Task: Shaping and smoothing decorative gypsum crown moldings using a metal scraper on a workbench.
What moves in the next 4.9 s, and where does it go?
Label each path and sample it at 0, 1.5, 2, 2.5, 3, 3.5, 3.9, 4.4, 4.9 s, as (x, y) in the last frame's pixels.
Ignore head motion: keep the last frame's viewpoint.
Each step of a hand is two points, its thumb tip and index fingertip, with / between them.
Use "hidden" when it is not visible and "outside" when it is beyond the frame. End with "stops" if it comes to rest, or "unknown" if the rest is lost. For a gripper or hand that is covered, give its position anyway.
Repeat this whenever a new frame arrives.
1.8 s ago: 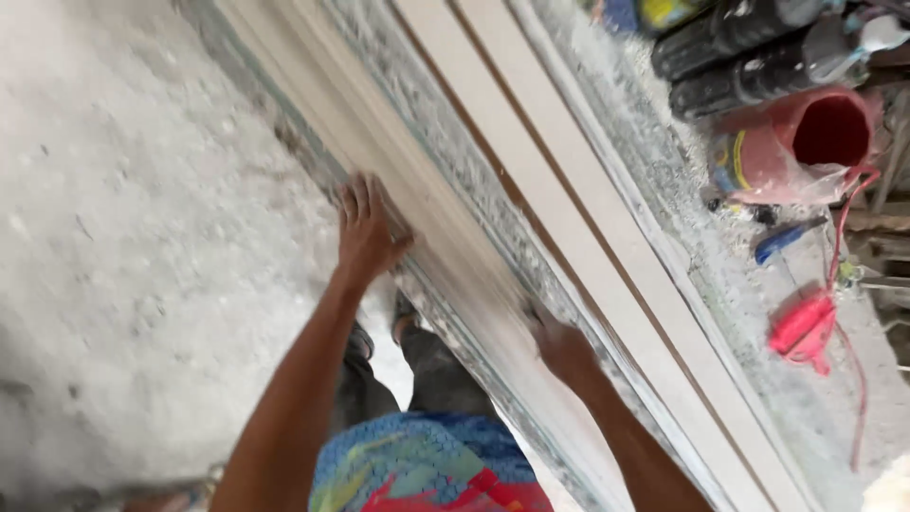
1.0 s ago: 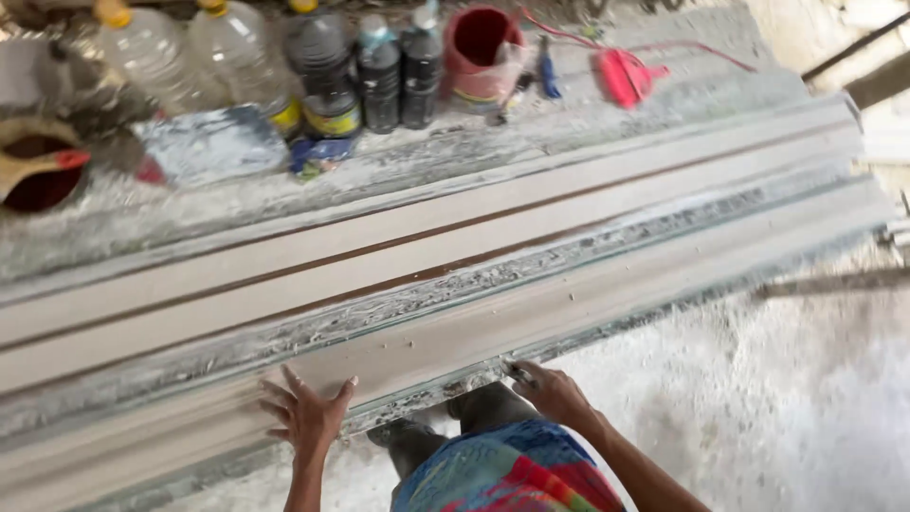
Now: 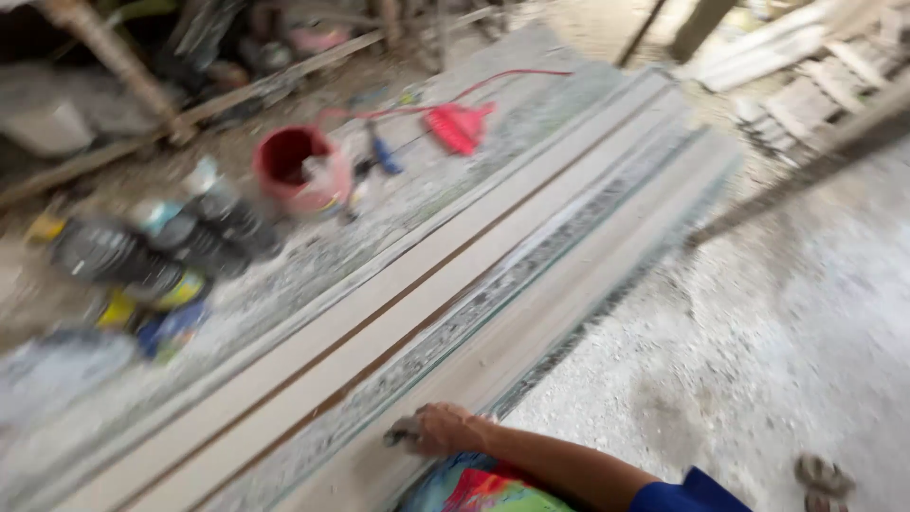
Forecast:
metal scraper with red handle: (404, 434) (355, 441) outside outside outside outside outside outside outside
left hand: (274, 495)/(200, 497) outside outside outside outside outside outside outside outside
right hand: (411, 441)/(398, 432) (340, 460)/(335, 444) outside outside outside outside outside outside outside

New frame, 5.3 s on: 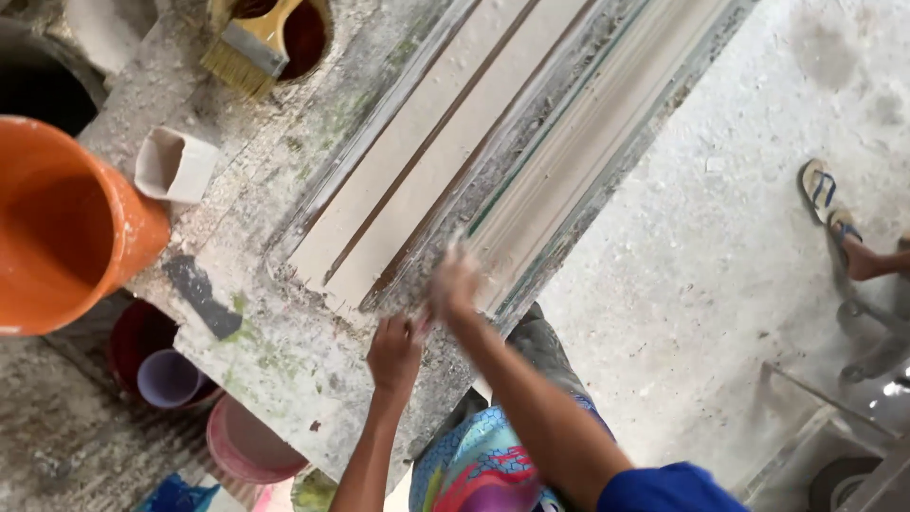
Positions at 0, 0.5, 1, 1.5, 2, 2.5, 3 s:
metal scraper with red handle: (449, 270) (592, 82) (446, 278) (597, 59) outside outside outside
left hand: (414, 327)/(407, 333) (448, 307)/(434, 286) (412, 327)/(394, 320) (509, 209)/(491, 188) (581, 130)/(554, 110) (560, 145)/(537, 123) outside
right hand: (449, 239)/(450, 241) (604, 55)/(596, 61) (461, 241)/(473, 232) (611, 32)/(594, 48) outside outside outside

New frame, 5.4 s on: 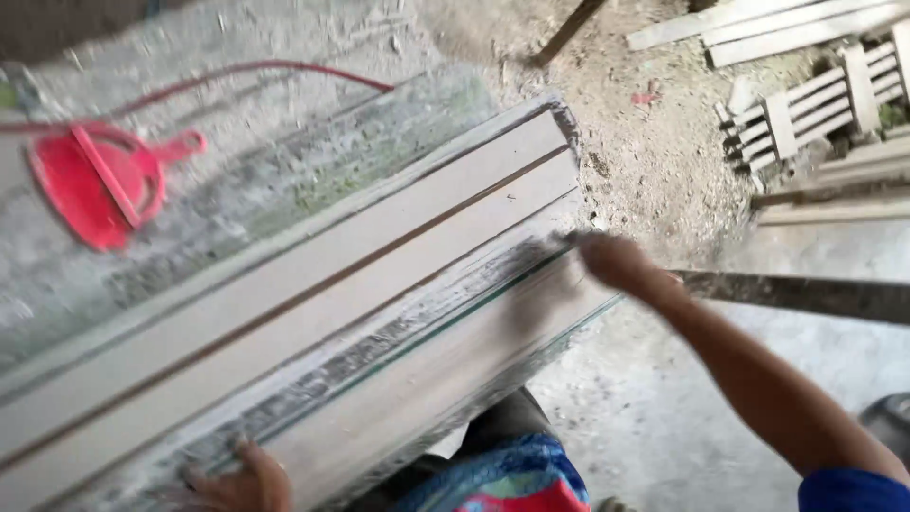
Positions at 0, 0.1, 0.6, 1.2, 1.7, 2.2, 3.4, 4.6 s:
metal scraper with red handle: (586, 245) (552, 276) (595, 239) (589, 236) (582, 219) (403, 326) (293, 381) outside
left hand: (233, 445)/(187, 471) (240, 444)/(187, 472) (243, 441)/(183, 478) (289, 444)/(242, 492) (384, 389)/(334, 459) (405, 389)/(354, 430) outside outside
right hand: (601, 246)/(591, 231) (574, 269)/(547, 262) (618, 227)/(620, 225) (596, 236)/(571, 232) (591, 233)/(587, 218) (405, 344)/(404, 330) (300, 382)/(289, 387) outside

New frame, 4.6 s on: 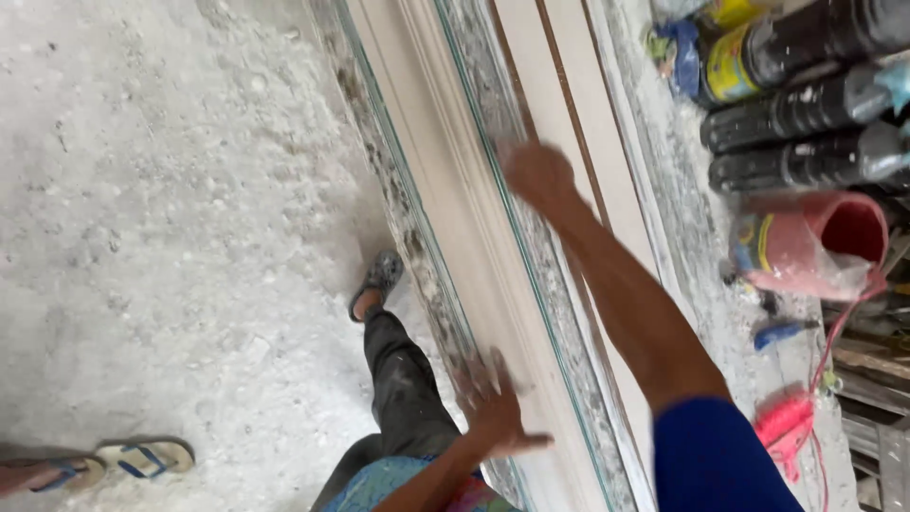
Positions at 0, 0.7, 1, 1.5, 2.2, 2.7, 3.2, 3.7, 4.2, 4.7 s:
metal scraper with red handle: (515, 156) (479, 54) (524, 159) outside outside outside outside outside outside outside
left hand: (546, 432)/(501, 356) (408, 37)/outside outside outside outside outside outside outside outside outside
right hand: (520, 165)/(513, 145) (481, 60)/(474, 35) (516, 164)/(505, 136) outside outside outside outside outside outside outside

